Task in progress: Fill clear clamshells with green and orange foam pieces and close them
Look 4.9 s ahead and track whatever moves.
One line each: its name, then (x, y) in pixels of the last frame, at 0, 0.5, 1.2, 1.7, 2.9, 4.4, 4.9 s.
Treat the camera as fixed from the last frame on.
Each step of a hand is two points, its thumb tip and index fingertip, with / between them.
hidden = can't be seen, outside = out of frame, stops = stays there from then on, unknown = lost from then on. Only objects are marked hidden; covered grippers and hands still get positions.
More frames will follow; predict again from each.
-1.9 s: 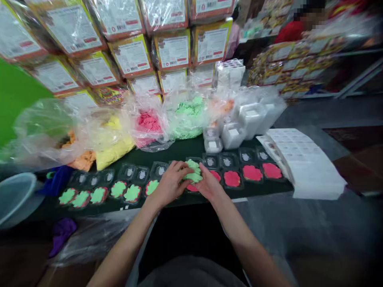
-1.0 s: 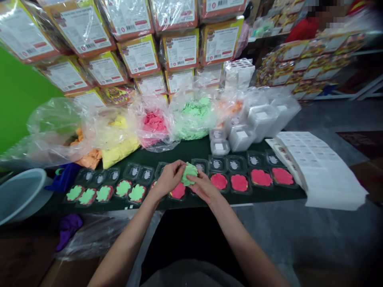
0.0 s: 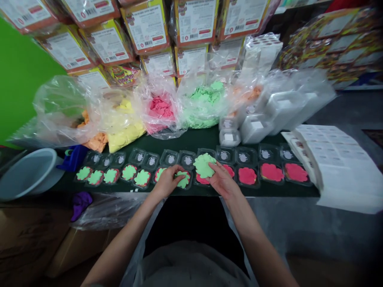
stack of green foam leaves: (205, 165) (203, 165) (223, 156) (232, 159) (232, 159) (263, 157) (262, 157)
green foam leaf: hidden hidden (209, 162) (208, 177) (207, 176) (203, 173) (203, 173)
left hand: (185, 176)/(185, 173) (187, 179)/(189, 174) (204, 157)/(202, 158) (211, 169)/(211, 169) (207, 174)/(212, 172) (229, 175)/(231, 176) (233, 184)/(235, 173)
right hand: (209, 163)/(210, 158) (210, 161)/(209, 157) (223, 157)/(225, 153) (235, 160)/(239, 156) (236, 160)/(240, 158) (266, 159)/(271, 156) (265, 159)/(269, 156)

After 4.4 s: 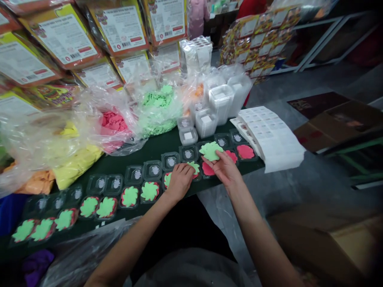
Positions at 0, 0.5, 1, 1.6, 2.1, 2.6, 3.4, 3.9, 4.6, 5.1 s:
stack of green foam leaves: (211, 151) (209, 151) (207, 149) (234, 147) (233, 149) (233, 147) (229, 158) stops
left hand: (193, 173)/(195, 174) (198, 181)/(198, 170) (205, 154)/(207, 152) (215, 167)/(216, 164) (209, 161)/(212, 161) (230, 145)/(225, 147) (229, 153)/(233, 149) (187, 109)/(188, 111) (161, 104)/(158, 101) (170, 92)/(167, 90)
right hand: (215, 150)/(219, 147) (215, 151)/(217, 147) (212, 145)/(210, 146) (240, 147)/(246, 147) (240, 149)/(244, 150) (241, 147)/(243, 146) (253, 150)/(252, 149) (242, 143)/(237, 140) (223, 142)/(220, 143) (222, 142)/(217, 143)

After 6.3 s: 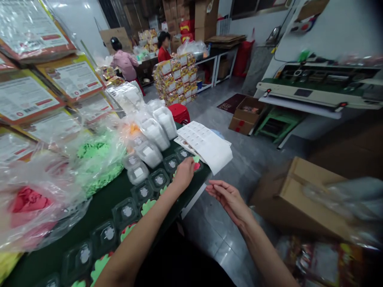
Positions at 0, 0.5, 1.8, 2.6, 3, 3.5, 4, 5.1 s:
stack of orange foam discs: hidden hidden hidden hidden hidden hidden (126, 135) (110, 181)
left hand: (195, 164)/(196, 166) (189, 166)/(189, 164) (133, 121)/(132, 120) (125, 141)/(123, 142) (128, 143)/(129, 133) (127, 146)/(131, 133) (129, 148)/(133, 138) (108, 181)/(108, 172)
right hand: (215, 184)/(210, 183) (205, 168)/(202, 166) (107, 174)/(94, 169) (125, 167)/(117, 164) (123, 168)/(116, 166) (120, 171)/(114, 170) (118, 172)/(113, 173) (115, 163)/(106, 168)

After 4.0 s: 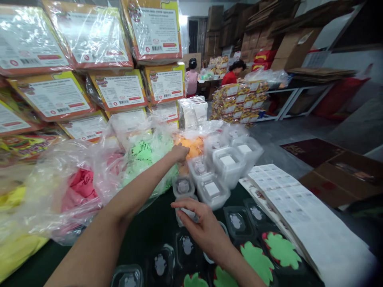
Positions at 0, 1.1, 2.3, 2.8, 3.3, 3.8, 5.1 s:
stack of orange foam discs: (184, 149) (168, 224) outside outside outside outside outside
left hand: (181, 164)/(189, 154) (172, 235)/(169, 207) outside unknown
right hand: (179, 211)/(171, 207) (179, 195)/(167, 198) outside outside outside outside outside

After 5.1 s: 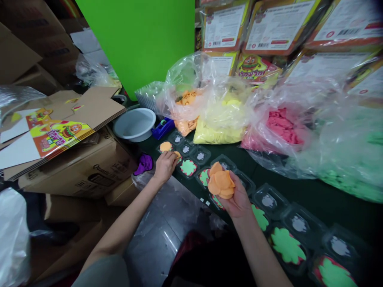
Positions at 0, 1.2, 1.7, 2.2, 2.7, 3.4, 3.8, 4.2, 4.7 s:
stack of orange foam discs: (220, 181) (220, 184) (221, 184) (231, 182) (247, 193) (241, 197) (254, 206) (275, 219) (283, 220)
orange foam disc: hidden hidden hidden hidden hidden hidden (229, 171) (221, 194) (216, 191)
left hand: (180, 157)/(180, 159) (187, 163)/(191, 161) (194, 174)/(196, 168) (235, 178)/(228, 173) (217, 175)/(212, 170) (240, 181)/(237, 170) (241, 173)/(231, 169) (229, 194)/(226, 191) (275, 212)/(257, 205)
right hand: (226, 171)/(222, 167) (224, 171)/(219, 167) (228, 172)/(220, 168) (235, 169)/(228, 165) (254, 179)/(242, 173) (250, 181)/(232, 179) (267, 187)/(245, 181) (281, 204)/(265, 190) (281, 211)/(276, 190)

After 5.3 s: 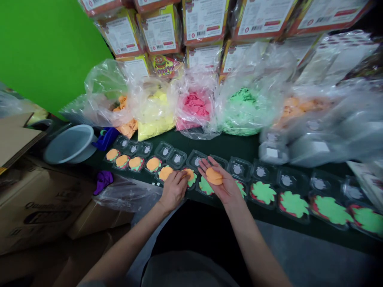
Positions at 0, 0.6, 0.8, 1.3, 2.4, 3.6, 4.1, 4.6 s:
stack of orange foam discs: (214, 175) (214, 175) (219, 177) (242, 180) (256, 181) (278, 184) stops
orange foam disc: hidden hidden hidden (218, 182) hidden hidden hidden (246, 176)
left hand: (187, 181)/(192, 177) (205, 179)/(206, 170) (220, 176)/(217, 169) (220, 179)/(213, 172) (253, 180)/(240, 172) (319, 97)/(314, 93) (303, 101)/(298, 97) (341, 97)/(337, 91)
right hand: (211, 168)/(210, 157) (217, 160)/(208, 155) (222, 161)/(211, 156) (244, 165)/(236, 157) (278, 169)/(260, 157) (332, 173)/(303, 161) (340, 164)/(302, 154) (327, 147)/(318, 139)

